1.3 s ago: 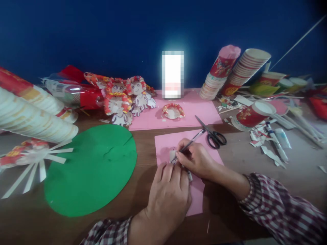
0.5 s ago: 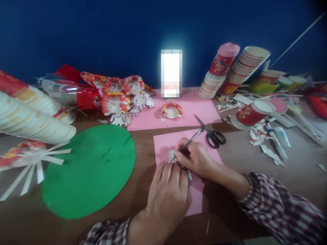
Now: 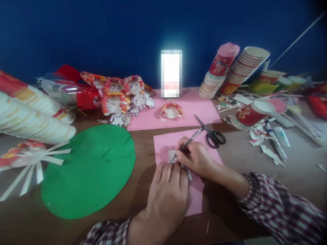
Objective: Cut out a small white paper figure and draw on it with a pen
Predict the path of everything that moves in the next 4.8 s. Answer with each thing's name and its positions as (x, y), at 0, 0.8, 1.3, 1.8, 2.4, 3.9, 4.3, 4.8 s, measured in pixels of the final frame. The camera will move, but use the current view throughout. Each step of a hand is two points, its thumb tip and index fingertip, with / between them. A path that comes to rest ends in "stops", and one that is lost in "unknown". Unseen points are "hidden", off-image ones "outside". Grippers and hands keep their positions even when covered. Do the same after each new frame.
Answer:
right hand: (178, 152)/(178, 151) (179, 150)/(180, 150) (179, 148)/(180, 149) (179, 147)/(181, 149) (179, 146)/(181, 148) (180, 145)/(180, 147) (180, 145)/(180, 147) (178, 152)/(178, 152)

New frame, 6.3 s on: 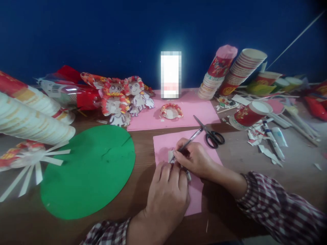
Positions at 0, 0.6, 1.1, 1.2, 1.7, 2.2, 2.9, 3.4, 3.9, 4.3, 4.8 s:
black pen: (188, 142) (187, 142) (188, 140) (189, 140) (193, 135) (196, 135) (203, 131) (210, 131) (244, 160) (205, 186) (199, 189)
left hand: (184, 181)/(184, 170) (184, 181)/(184, 170) (184, 182)/(184, 170) (184, 181)/(184, 170) (184, 182)/(184, 169) (182, 179)/(184, 168) (175, 160)/(177, 161) (177, 158)/(180, 159) (178, 159)/(183, 162) stops
right hand: (176, 152)/(176, 153) (176, 153)/(177, 154) (179, 150)/(180, 151) (179, 149)/(181, 150) (182, 142)/(183, 143) (184, 140)/(185, 141) (188, 135)/(190, 137) (198, 130)/(199, 133) (216, 161)/(218, 162) (187, 181)/(182, 179) (182, 178)/(177, 175)

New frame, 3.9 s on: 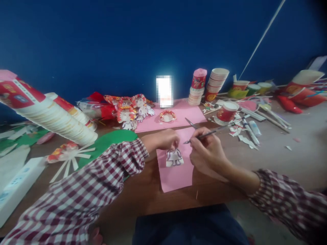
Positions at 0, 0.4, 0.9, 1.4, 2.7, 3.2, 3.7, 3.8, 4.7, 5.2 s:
black pen: (207, 135) (189, 159) (185, 162) (186, 158) stops
right hand: (191, 138)/(193, 139) (178, 158)/(173, 157) (174, 158)/(171, 155) (173, 156)/(171, 152) stops

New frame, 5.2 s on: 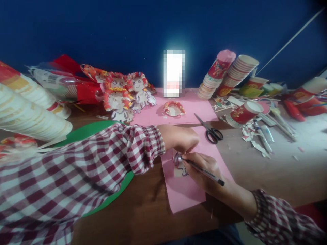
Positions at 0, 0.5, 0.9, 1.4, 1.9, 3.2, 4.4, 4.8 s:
black pen: (203, 171) (203, 171) (204, 171) (203, 170) (204, 164) stops

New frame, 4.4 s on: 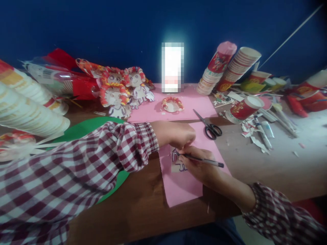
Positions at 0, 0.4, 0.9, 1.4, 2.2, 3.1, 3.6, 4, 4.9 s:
right hand: (182, 155)/(180, 154) (182, 156)/(180, 155) (182, 157)/(180, 156) (182, 157)/(180, 156) (182, 158)/(180, 158) (183, 158)/(180, 159) stops

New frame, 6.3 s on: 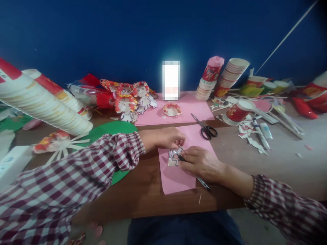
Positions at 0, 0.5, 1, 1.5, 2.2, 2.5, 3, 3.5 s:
black pen: (192, 171) (193, 171) (193, 170) (192, 170) (192, 171) (192, 171) (191, 170) (202, 152)
left hand: (176, 147)/(181, 148) (154, 145)/(160, 146) (164, 143)/(171, 144) (169, 146)/(177, 146) (170, 147)/(177, 149) (172, 150)/(176, 148) stops
right hand: (183, 165)/(182, 165) (183, 164)/(182, 165) (183, 164)/(182, 165) (183, 163)/(181, 165) (183, 163)/(181, 165) (182, 163)/(181, 164) (182, 163)/(181, 165) (184, 154)/(180, 152)

